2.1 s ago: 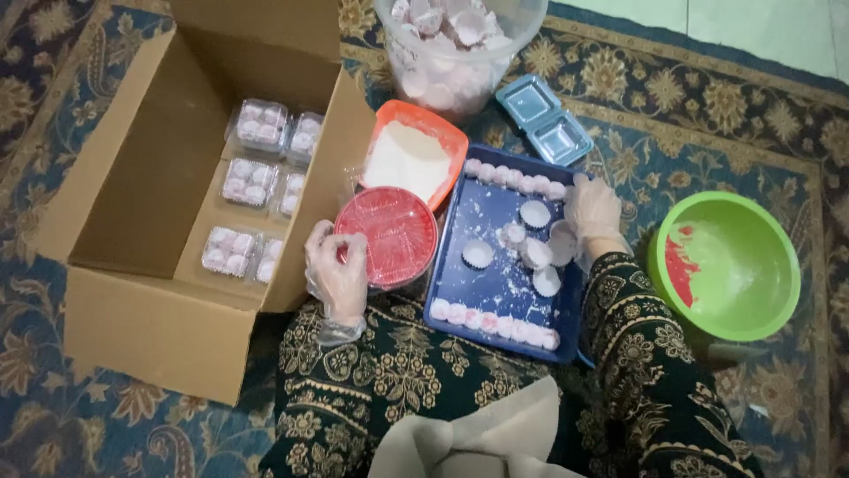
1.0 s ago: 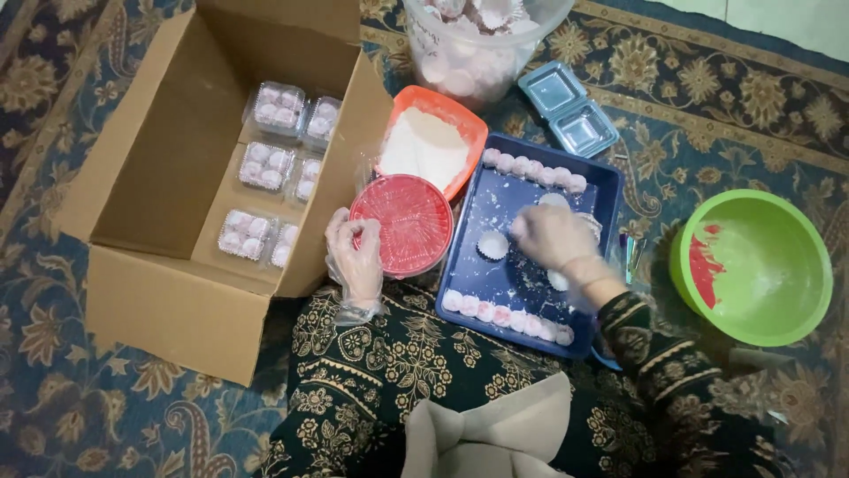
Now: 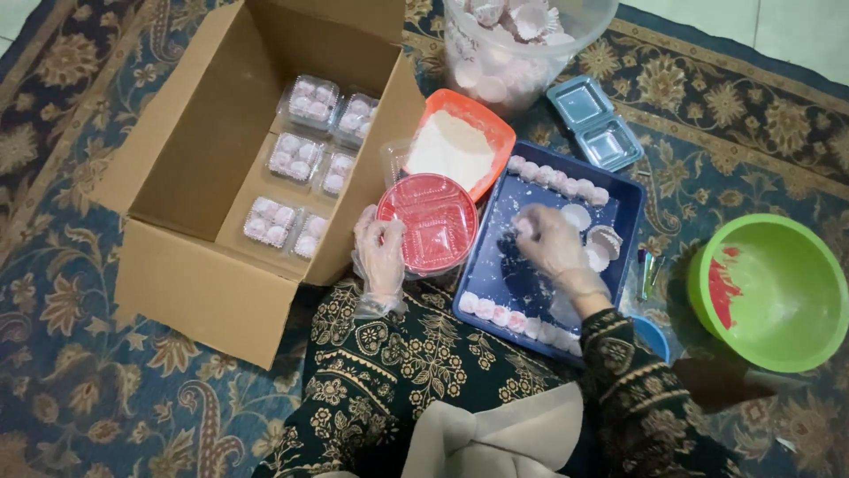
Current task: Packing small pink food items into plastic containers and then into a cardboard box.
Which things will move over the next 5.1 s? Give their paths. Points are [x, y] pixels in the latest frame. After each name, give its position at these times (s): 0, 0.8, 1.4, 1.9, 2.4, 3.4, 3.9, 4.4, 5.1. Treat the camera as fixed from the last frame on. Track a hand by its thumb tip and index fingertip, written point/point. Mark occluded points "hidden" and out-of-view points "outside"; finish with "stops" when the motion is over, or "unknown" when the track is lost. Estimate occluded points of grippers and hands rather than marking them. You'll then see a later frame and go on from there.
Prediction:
pink mochi ball: [525, 227] [419, 221] stops
pink mochi ball: [600, 197] [600, 197] [600, 197] [600, 197] [600, 197] [613, 199] [558, 248] [538, 262] [530, 250]
white paper cup liner: [525, 230] [419, 223] stops
white paper cup liner: [574, 218] [574, 218] [574, 218] [574, 218] [574, 218] [556, 223] [559, 251] [538, 265] [530, 253]
left hand: [402, 225]/[400, 233] [398, 220]/[397, 222] [570, 293]/[570, 270] [579, 246]/[571, 243] [582, 209]/[555, 210] [560, 213]/[566, 198] [544, 215]/[572, 234] [518, 223]/[538, 242] [489, 229]/[480, 221]
right hand: [516, 237]/[519, 221] [417, 229]/[419, 215] [535, 249]/[525, 242] [589, 242]/[560, 252] [626, 206]/[620, 204] [616, 202]/[618, 200] [565, 256]/[565, 240] [544, 277]/[550, 243] [524, 252]/[525, 240]

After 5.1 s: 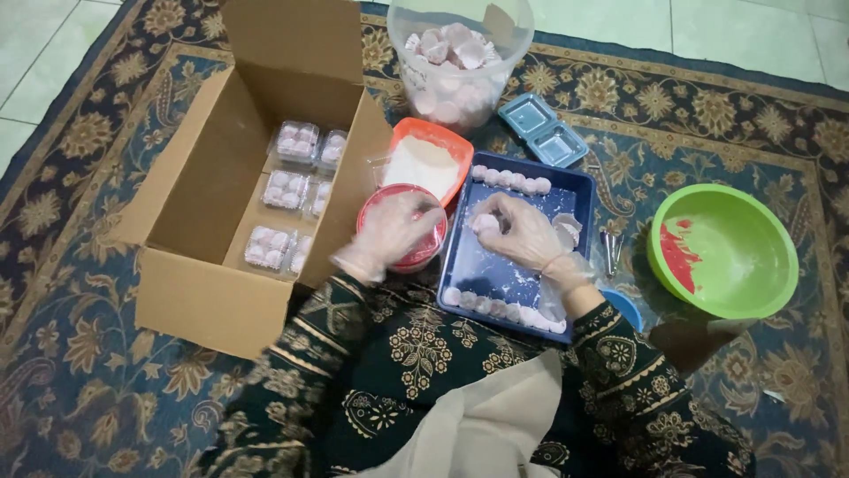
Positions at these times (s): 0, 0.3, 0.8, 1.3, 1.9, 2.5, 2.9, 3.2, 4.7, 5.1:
pink mochi ball: [486, 224] [439, 213] [417, 210] stops
white paper cup liner: [486, 227] [439, 216] [416, 211] stops
white paper cup liner: [520, 230] [520, 230] [520, 230] [520, 230] [520, 230] [520, 230] [520, 230] hidden [488, 266] [484, 269]
left hand: [447, 210]/[442, 208] [408, 268]/[416, 225] [414, 267]/[413, 228] [415, 260]/[404, 233] [413, 248]/[411, 211] [406, 221]/[405, 212] [520, 251]/[521, 236] [531, 241]/[525, 225] [491, 255]/[497, 249] [482, 254]/[490, 249]
right hand: [477, 223]/[479, 216] [430, 209]/[434, 202] [410, 210]/[414, 205] [411, 212]/[432, 211] [422, 234]/[419, 205] [519, 206]/[518, 194] [556, 261]/[559, 253] [550, 277]/[551, 271] [496, 309]/[504, 303] [494, 292]/[508, 291]

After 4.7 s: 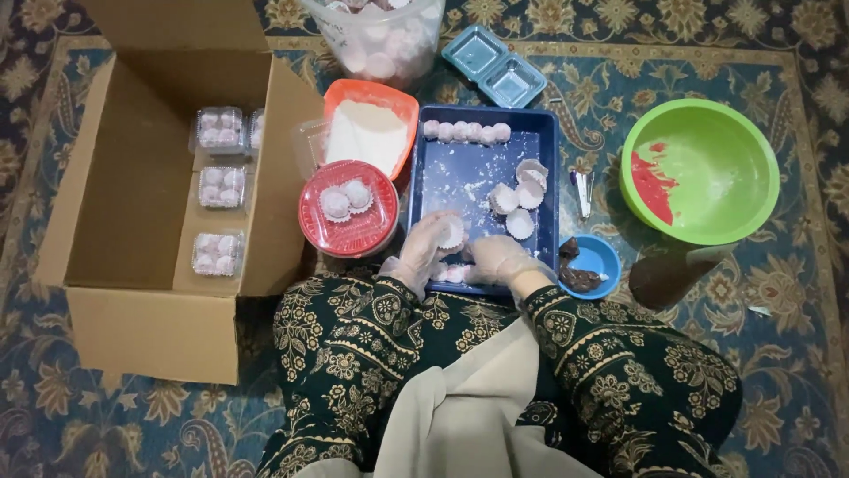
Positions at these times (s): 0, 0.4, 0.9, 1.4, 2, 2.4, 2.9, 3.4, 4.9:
pink mochi ball: hidden hidden [474, 222] [480, 215] [445, 234] [446, 231] [452, 232] [449, 234] [351, 225]
white paper cup liner: [450, 234] [444, 238] [441, 237] [439, 234] [444, 237] [445, 233] [451, 235] [445, 237] [348, 227]
left hand: [449, 222]/[456, 213] [439, 223]/[447, 216] [438, 226]/[444, 219] [432, 215]/[437, 214] [426, 207]/[454, 213] [422, 204]/[452, 211] [431, 210]/[454, 217] [419, 212]/[447, 223] [353, 275]/[343, 243]
right hand: [464, 278]/[473, 268] [457, 261]/[473, 256] [470, 230]/[481, 224] [470, 216]/[473, 205] [470, 210]/[470, 204] [480, 210]/[474, 208] [442, 231]/[447, 210] [433, 251]/[433, 221] [353, 233]/[341, 216]

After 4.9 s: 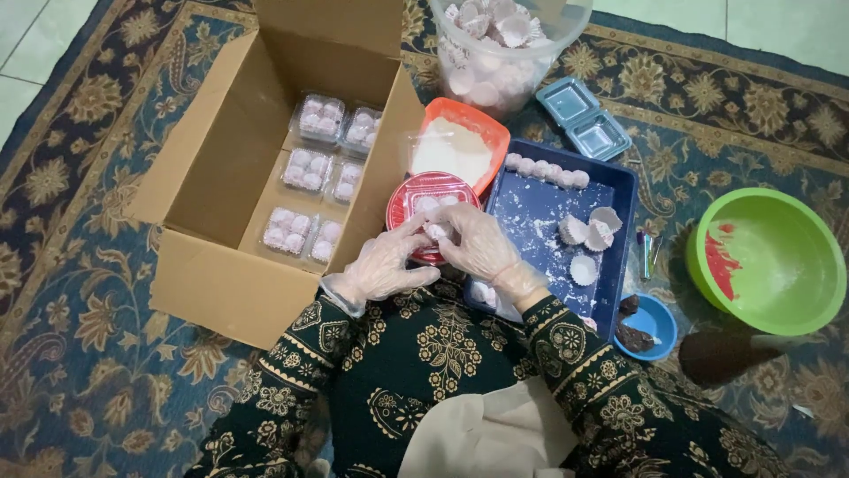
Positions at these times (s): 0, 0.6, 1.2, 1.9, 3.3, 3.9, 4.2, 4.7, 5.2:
pink mochi ball: hidden hidden [544, 310] hidden [563, 274] [558, 282] [574, 266] [534, 277] [536, 275]
white paper cup liner: [584, 270] [584, 270] [590, 269] [594, 268] [528, 272] [529, 272] [534, 271] [538, 279] [537, 278]
left hand: [440, 278]/[432, 246] [448, 269]/[438, 237] [452, 271]/[448, 268] [576, 264]/[564, 265] [526, 268]/[518, 260] [525, 268]/[528, 256] [528, 259]/[534, 259] [559, 269]/[554, 259] [518, 249]/[542, 259]
right hand: [439, 239]/[432, 220] [435, 243]/[432, 233] [571, 240]/[565, 232] [586, 299]/[581, 292] [553, 277]/[557, 262] [551, 282]/[552, 273] [561, 266]/[565, 256] [568, 267]/[574, 280] [544, 274]/[552, 253]

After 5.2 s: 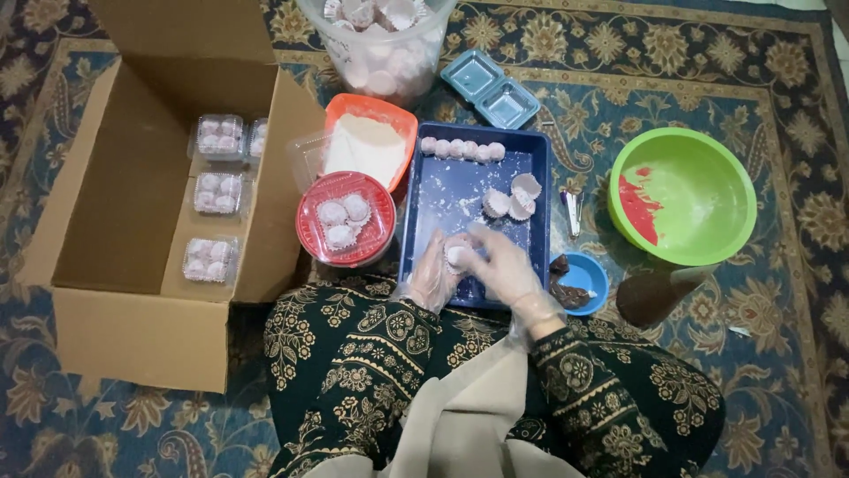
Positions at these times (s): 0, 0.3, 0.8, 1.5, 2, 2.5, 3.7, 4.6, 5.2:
pink mochi ball: [456, 255] [466, 267] [484, 251] [379, 216] [368, 225] stops
white paper cup liner: [456, 258] [466, 268] [485, 252] [380, 217] [368, 227] stops
left hand: [442, 231]/[470, 236] [464, 235]/[483, 249] [361, 241]/[365, 238] [368, 263]/[367, 241] [360, 265]/[350, 249] [359, 269]/[351, 245] [552, 224]/[533, 207] [489, 221]/[509, 216] [367, 184]/[377, 191]
right hand: [457, 253]/[466, 231] [440, 276]/[450, 247] [472, 262]/[479, 239] [367, 224]/[382, 203] [365, 235]/[363, 217] [368, 242]/[375, 233] [490, 245]/[489, 240] [485, 215]/[491, 219] [418, 199]/[419, 186]

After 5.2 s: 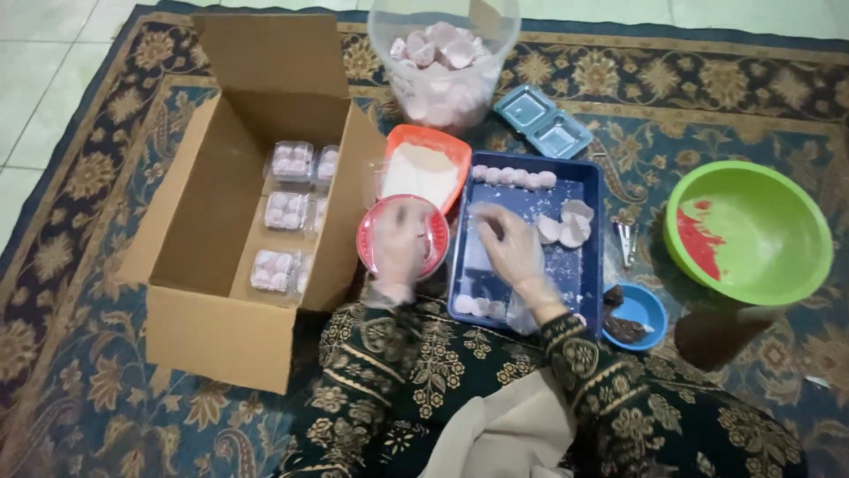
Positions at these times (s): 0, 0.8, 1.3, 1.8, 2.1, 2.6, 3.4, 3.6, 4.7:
clear plastic clamshell container: [401, 226] [392, 228] [397, 239] [403, 236] [408, 235] [411, 236] [413, 231] [413, 234] [415, 237]
pink mochi ball: [392, 253] [392, 253] [386, 250] [400, 250] [406, 250] [408, 251] stops
pink mochi ball: [416, 248] [416, 248] [408, 250] [423, 240] [428, 238] [428, 240] [426, 236] [426, 239] [433, 239]
small metal stapler: [625, 243] [625, 243] [625, 243] [625, 243] [625, 243] [625, 243] [616, 225] [617, 224] [460, 242]
left hand: [425, 206]/[433, 213] [343, 195]/[375, 184] [388, 252]/[386, 237] [381, 268]/[372, 262] [421, 270]/[430, 270] [431, 248]/[444, 255] [435, 248]/[441, 259] [437, 254]/[442, 263] [442, 262]/[450, 269]
right hand: [472, 222]/[472, 210] [424, 186]/[417, 181] [419, 251]/[418, 228] [437, 238]/[428, 217] [446, 234]/[432, 213] [447, 235]/[434, 212] [612, 228]/[626, 227] [617, 229]/[628, 227] [452, 228]/[466, 252]

